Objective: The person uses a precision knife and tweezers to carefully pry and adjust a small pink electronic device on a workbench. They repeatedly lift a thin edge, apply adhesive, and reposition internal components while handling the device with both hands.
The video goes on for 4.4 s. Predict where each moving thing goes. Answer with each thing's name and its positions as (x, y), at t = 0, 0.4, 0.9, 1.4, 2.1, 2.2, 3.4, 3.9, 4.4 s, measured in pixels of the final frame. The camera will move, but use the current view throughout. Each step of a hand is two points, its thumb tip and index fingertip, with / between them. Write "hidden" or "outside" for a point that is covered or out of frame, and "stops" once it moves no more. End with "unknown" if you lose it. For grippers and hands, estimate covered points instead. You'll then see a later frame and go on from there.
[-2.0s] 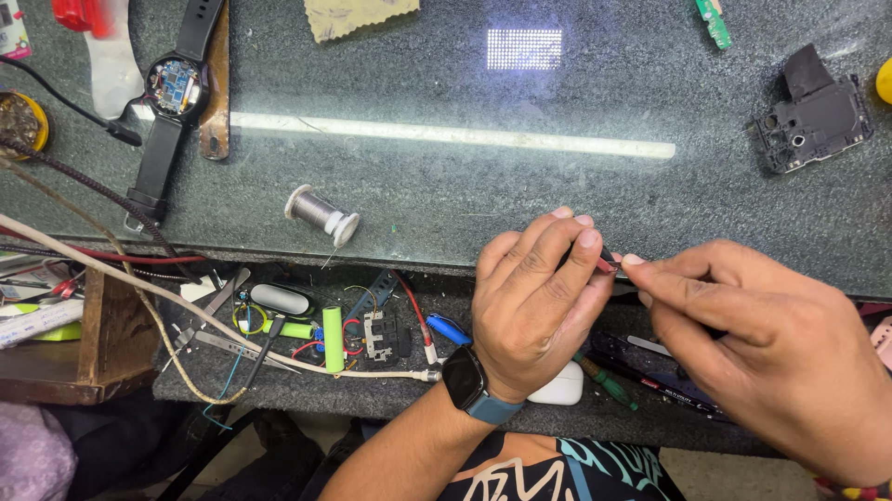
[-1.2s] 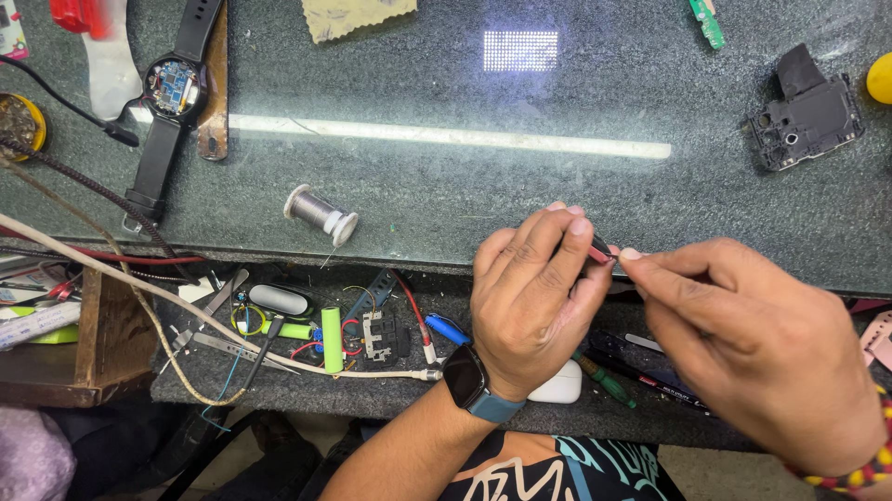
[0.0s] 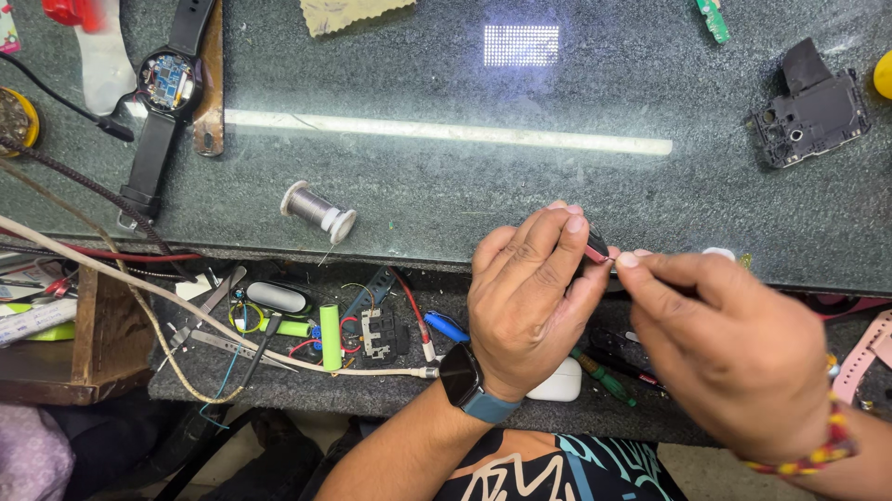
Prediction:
pink smartwatch body: (594, 248) (594, 243) (595, 240) (592, 235) (581, 230) (581, 229) (591, 232) (640, 227) (646, 225)
blue precision knife: (647, 287) (666, 296) (662, 293) (658, 290) (657, 284) (657, 284) (682, 260) (721, 258) (741, 251)
left hand: (600, 263)/(581, 212) (605, 256)/(580, 206) (605, 257)/(581, 205) (602, 256)/(576, 202) (604, 262)/(587, 236) (604, 262)/(587, 236) (600, 259)/(579, 238) (645, 242)/(630, 222) (639, 227)/(659, 204)
right hand: (639, 304)/(623, 262) (636, 293)/(618, 255) (635, 284)/(623, 254) (637, 281)/(620, 251) (630, 280)/(611, 247) (628, 280)/(608, 247) (642, 287)/(620, 250) (685, 258)/(666, 221) (698, 240)/(682, 202)

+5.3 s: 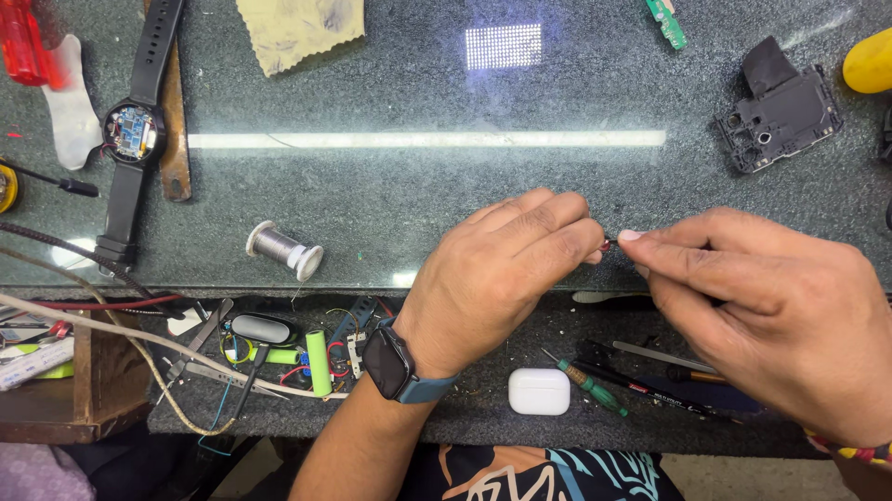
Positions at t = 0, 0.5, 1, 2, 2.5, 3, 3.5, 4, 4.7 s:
pink smartwatch body: (604, 244) (599, 245) (596, 242) (585, 250) (575, 264) (576, 267) (582, 274) (586, 270) (581, 276)
blue precision knife: (685, 268) (678, 269) (666, 270) (644, 273) (623, 276) (615, 281) (597, 283) hidden hidden
left hand: (581, 263)/(587, 242) (576, 261)/(583, 245) (580, 260)/(574, 247) (573, 262)/(563, 237) (584, 275)/(557, 248) (581, 278)/(554, 257) (575, 278)/(564, 259) (580, 273)/(573, 256) (578, 281)/(571, 260)
right hand: (650, 275)/(630, 240) (643, 283)/(618, 244) (632, 265)/(609, 244) (599, 270)/(606, 224) (593, 279)/(608, 242) (613, 293)/(613, 269) (615, 300)/(616, 273) (625, 296)/(623, 266) (636, 300)/(625, 270)

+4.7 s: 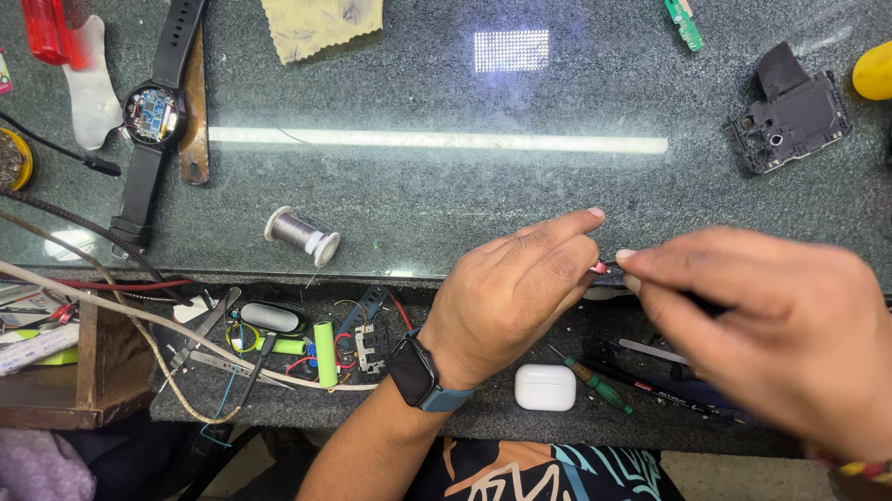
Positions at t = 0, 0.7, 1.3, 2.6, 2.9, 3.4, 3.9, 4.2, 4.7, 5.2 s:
pink smartwatch body: (599, 267) (589, 277) (586, 281) (591, 251) (578, 239) (576, 250) (577, 253) (577, 254) (578, 257) (595, 248)
blue precision knife: hidden (663, 298) hidden (680, 265) (673, 287) (609, 260) (609, 260) (607, 260) hidden hidden
left hand: (596, 273)/(591, 250) (598, 289)/(578, 264) (592, 295)/(572, 270) (587, 268)/(583, 240) (582, 268)/(583, 251) (583, 264)/(576, 224) (584, 270)/(579, 224) (582, 270)/(578, 226) (584, 268)/(573, 231) (594, 266)/(583, 236)
right hand: (652, 294)/(641, 264) (633, 304)/(623, 272) (635, 313)/(623, 275) (639, 272)/(632, 240) (627, 282)/(620, 254) (629, 282)/(627, 256) (633, 283)/(628, 256) (634, 283)/(629, 256) (629, 290)/(625, 262) (633, 280)/(627, 249)

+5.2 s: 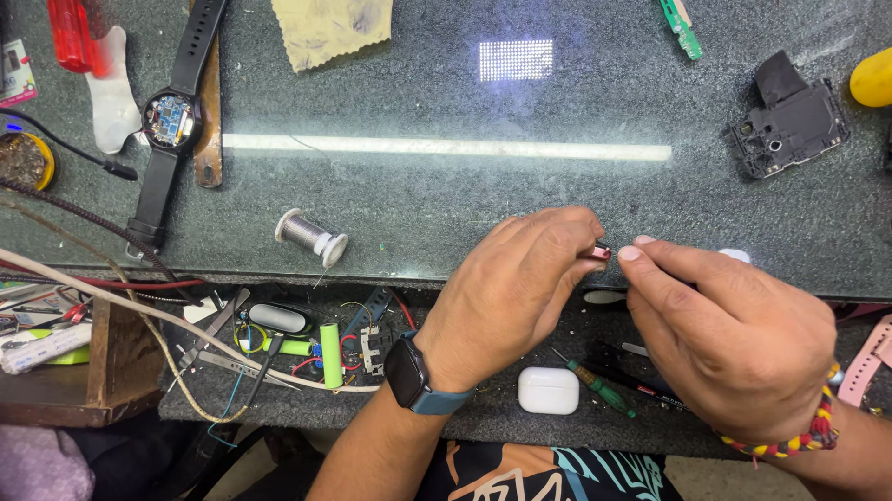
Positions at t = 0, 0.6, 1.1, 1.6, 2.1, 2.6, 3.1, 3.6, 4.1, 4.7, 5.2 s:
pink smartwatch body: (596, 250) (610, 250) (553, 246) (528, 279) (516, 257) (547, 280) (604, 268) (618, 275) (628, 292) (609, 302) (603, 316)
blue precision knife: hidden hidden (676, 301) (610, 263) (536, 275) (576, 274) (632, 293) (641, 293) (649, 280) (638, 287) (649, 311)
left hand: (595, 269)/(585, 238) (604, 262)/(600, 242) (587, 265)/(542, 223) (570, 299)/(533, 224) (473, 230)/(504, 229) (533, 267)/(554, 195) (592, 289)/(622, 229) (611, 305)/(632, 229) (618, 337)/(622, 230) (597, 337)/(608, 329) (612, 344)/(620, 345)
right hand: (634, 282)/(627, 252) (630, 274)/(630, 252) (629, 278)/(633, 251) (628, 290)/(625, 253) (589, 324)/(586, 277) (561, 334)/(594, 247) (599, 301)/(638, 252) (586, 304)/(643, 267) (593, 324)/(649, 271) (615, 350)/(624, 295) (618, 375)/(621, 318)

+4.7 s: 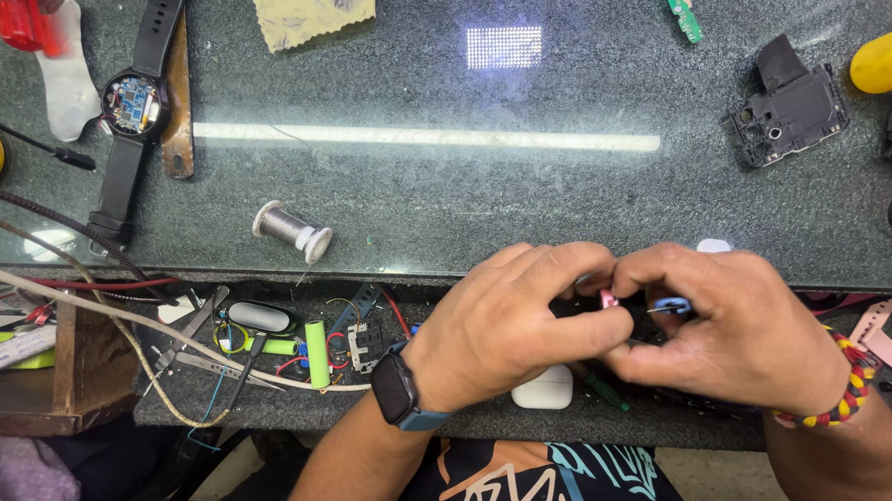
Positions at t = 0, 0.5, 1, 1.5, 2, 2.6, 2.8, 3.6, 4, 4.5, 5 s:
pink smartwatch body: (605, 298) (598, 313) (561, 272) (563, 264) (563, 266) (579, 270) (588, 273) (578, 268) stops
blue precision knife: (670, 306) (683, 331) (714, 327) (675, 356) (610, 336) stops
long metal tweezers: (652, 357) (652, 357) (652, 357) (652, 357) (664, 344) (874, 415) hidden hidden hidden hidden hidden
left hand: (593, 335)/(605, 327) (608, 341)/(618, 344) (575, 275)/(553, 266) (556, 280)/(564, 261) (555, 276)/(553, 266) (575, 286)/(570, 282) (584, 289)/(585, 290) (569, 279)/(587, 276) (579, 275)/(577, 270) (572, 280)/(573, 278) (576, 281)/(571, 278)
right hand: (609, 346)/(619, 289) (613, 371)/(616, 313) (651, 343)/(636, 285) (713, 374)/(709, 345) (700, 374)/(695, 340) (799, 368)/(825, 323) (740, 310)/(800, 248) (652, 305)/(722, 281) (631, 317)/(703, 334) (656, 281)/(719, 253) (643, 298)/(659, 289)

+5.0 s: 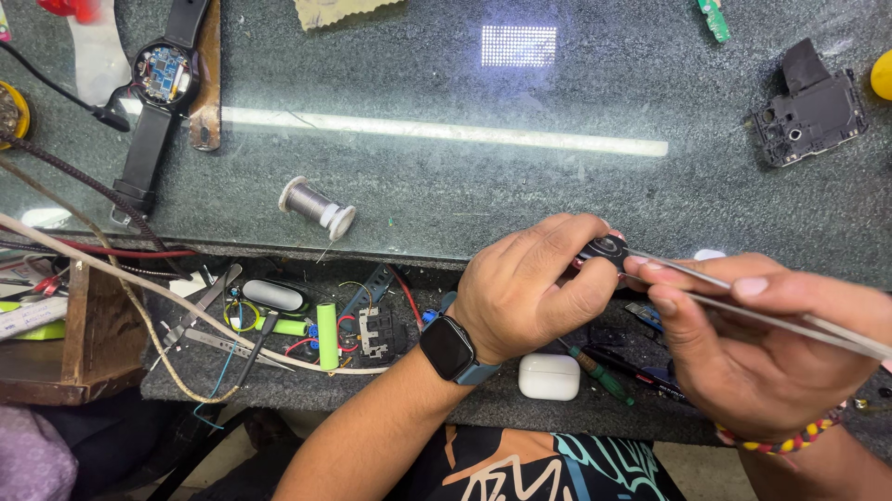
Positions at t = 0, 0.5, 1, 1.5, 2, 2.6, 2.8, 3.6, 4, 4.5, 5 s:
long metal tweezers: (760, 309) (758, 327) (762, 281) (756, 354) (761, 277) (714, 371) (764, 343) (709, 368) (706, 361) (761, 271) (758, 297)
left hand: (602, 268)/(600, 264) (608, 271)/(604, 258) (602, 269)/(604, 267) (603, 265)/(607, 258) (602, 268)/(606, 264) (607, 267)/(607, 254) (606, 269)/(606, 256) (606, 268)/(610, 252) (605, 262)/(613, 244) (612, 271)/(600, 254) (609, 274)/(601, 258)
right hand: (669, 287)/(686, 278) (663, 287)/(680, 264) (686, 276)/(736, 248) (657, 301)/(722, 302) (685, 290)/(750, 254) (639, 313)/(705, 331) (663, 291)/(701, 279) (642, 311)/(714, 334) (637, 302)/(689, 319) (688, 268)/(680, 254) (675, 277)/(682, 256)

